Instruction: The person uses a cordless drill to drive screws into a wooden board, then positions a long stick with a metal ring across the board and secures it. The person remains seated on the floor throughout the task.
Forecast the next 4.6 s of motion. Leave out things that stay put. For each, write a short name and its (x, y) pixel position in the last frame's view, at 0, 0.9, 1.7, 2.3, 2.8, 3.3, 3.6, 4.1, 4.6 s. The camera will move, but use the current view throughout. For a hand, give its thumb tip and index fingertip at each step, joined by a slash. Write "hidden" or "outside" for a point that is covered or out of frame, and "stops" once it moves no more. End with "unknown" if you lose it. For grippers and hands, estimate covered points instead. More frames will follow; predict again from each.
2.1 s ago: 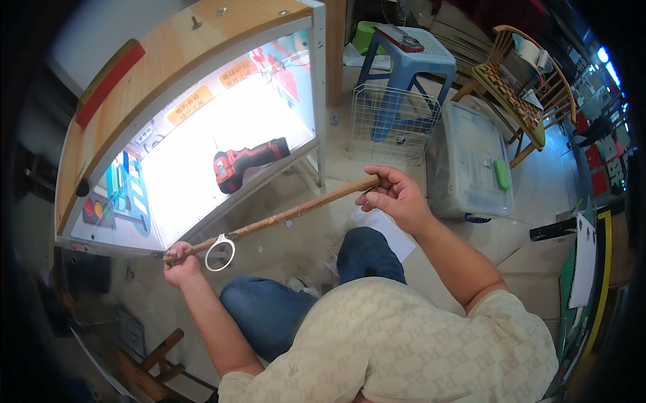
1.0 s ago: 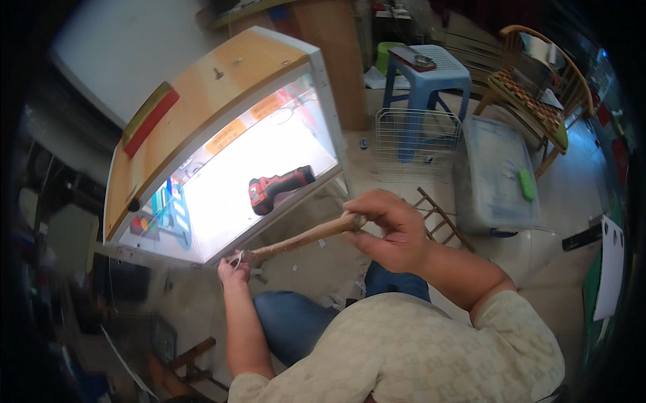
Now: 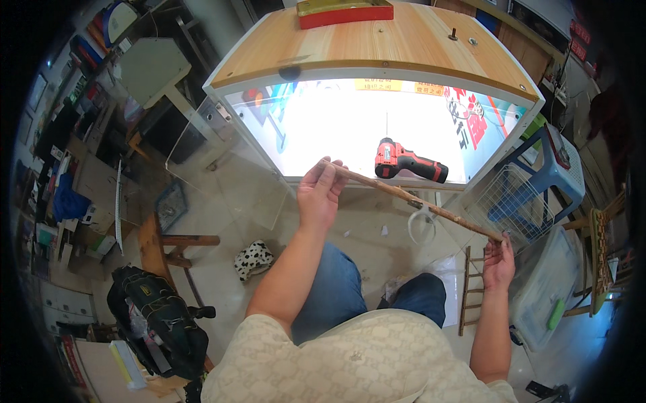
wooden stick with metal ring: (422, 204) (456, 248) (455, 256) (410, 185) (400, 152) (388, 134) (382, 126) stops
left hand: (325, 168)/(329, 159) (412, 240)/(406, 210) (413, 254)/(411, 226) (303, 153)/(308, 152) (328, 136)/(335, 135) (325, 119)/(332, 120) (322, 111)/(327, 111) stops
right hand: (505, 242)/(504, 233) (487, 262)/(483, 257) (486, 264)/(481, 259) (515, 221)/(506, 217) (502, 177)/(492, 179) (480, 155)/(470, 154) (476, 143)/(465, 142) (472, 128)/(461, 127) (472, 129)/(459, 131)

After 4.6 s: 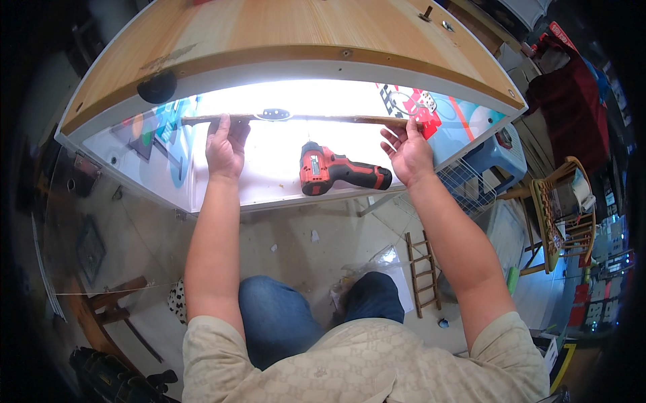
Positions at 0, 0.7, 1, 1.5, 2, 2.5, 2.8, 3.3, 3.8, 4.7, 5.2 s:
wooden stick with metal ring: (303, 118) (303, 117) (325, 117) (304, 118) (304, 106) (304, 103) (304, 105) (305, 104) (305, 104) (298, 103) hidden
left hand: (223, 116)/(227, 113) (219, 118)/(226, 116) (284, 158)/(282, 157) (398, 129)/(389, 119) (391, 107)/(391, 102) (389, 102)/(389, 99) (382, 108)/(384, 98) (238, 139)/(232, 135) (215, 159)/(201, 146) (222, 159)/(185, 140) (221, 160)/(185, 141)
right hand: (412, 120)/(396, 121) (427, 163)/(446, 148) (424, 143)/(435, 132) (429, 145)/(436, 137) (436, 148)/(443, 139) (439, 151)/(441, 144) (440, 150)/(445, 145) (441, 150)/(444, 145) (441, 152)/(448, 146) (288, 115)/(298, 93) (195, 126)/(201, 115)

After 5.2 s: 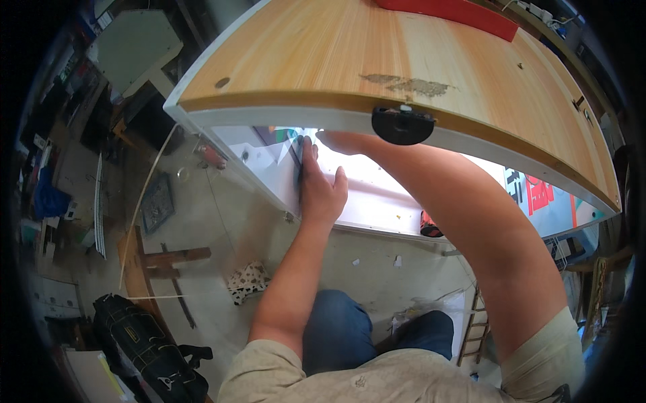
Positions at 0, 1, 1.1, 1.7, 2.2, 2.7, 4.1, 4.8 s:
right hand: (320, 128)/(328, 118) (325, 124)/(328, 117) (325, 124)/(328, 117) (329, 121)/(329, 115) (363, 187)/(347, 164) (469, 225)/(466, 205) (494, 149)/(501, 152) (496, 175)/(500, 177)

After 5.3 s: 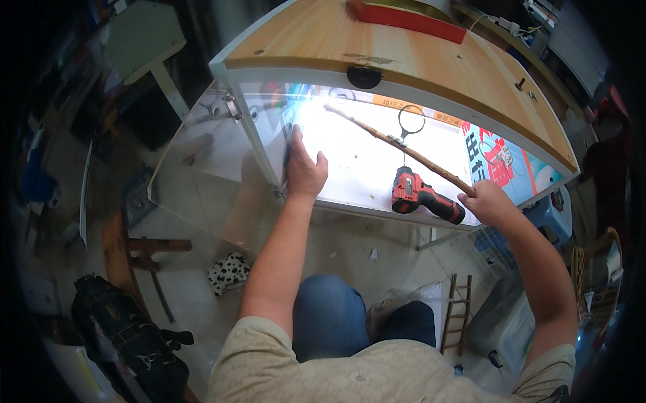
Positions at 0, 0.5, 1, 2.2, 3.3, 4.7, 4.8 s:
wooden stick with metal ring: (406, 149) (399, 237) (416, 292) (422, 275) hidden (449, 241) (462, 248)
left hand: (319, 153)/(296, 126) (323, 154)/(320, 140) (372, 243)/(411, 232) (429, 284)/(436, 263) (421, 274)/(407, 285) (416, 202)/(412, 248) (445, 197)/(431, 252)
right hand: (460, 199)/(472, 205) (446, 299)/(452, 305) (429, 322)/(436, 326) (503, 324)/(512, 321) (514, 282)/(533, 271) (542, 106)/(542, 93) (536, 114)/(543, 101)

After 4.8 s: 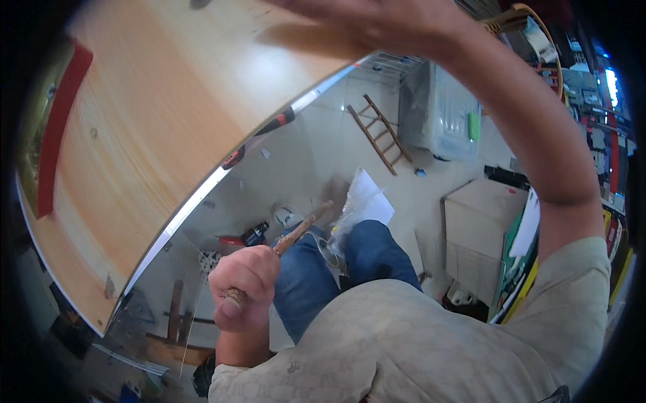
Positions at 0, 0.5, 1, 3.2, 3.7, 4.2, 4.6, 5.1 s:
wooden stick with metal ring: (288, 240) (339, 331) (422, 291) hidden (629, 191) (626, 187) hidden hidden
clear plastic bag with white sheet: (363, 201) (363, 201) (407, 276) (434, 299) hidden hidden hidden hidden
left hand: (229, 312)/(261, 298) outside/(294, 396) (428, 339)/(399, 339) unknown
right hand: (264, 7)/outside (421, 176)/(430, 139) (392, 278)/(394, 270) (410, 298)/(401, 302) (514, 245)/(504, 245) (541, 240)/(533, 237) (537, 234)/(528, 234) (562, 340)/(552, 354)

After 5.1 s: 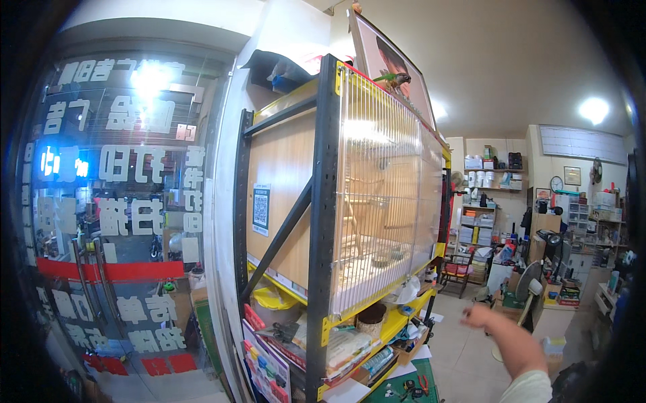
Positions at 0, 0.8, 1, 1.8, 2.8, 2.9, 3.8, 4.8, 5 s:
wooden stick with metal ring: hidden hidden hidden hidden (108, 339) (100, 327) (123, 312) (108, 309) (104, 302)
glass door with red stripe and steel handle: (141, 268) (141, 268) (141, 268) (141, 268) (141, 268) (141, 268) (131, 260) (159, 269) (166, 276)
left hand: outside outside outside (141, 368)/(148, 375) (101, 333)/(105, 335) (98, 325)/(101, 327) (124, 310)/(124, 313) (94, 290)/(95, 293) (94, 287)/(95, 290)
right hand: (459, 324)/(464, 316) (410, 87)/(396, 95) (378, 333)/(367, 316) (215, 386)/(217, 378) (126, 302)/(130, 292) (110, 287)/(115, 275) (114, 263)/(120, 259) (136, 265)/(140, 257) (140, 262)/(145, 261)

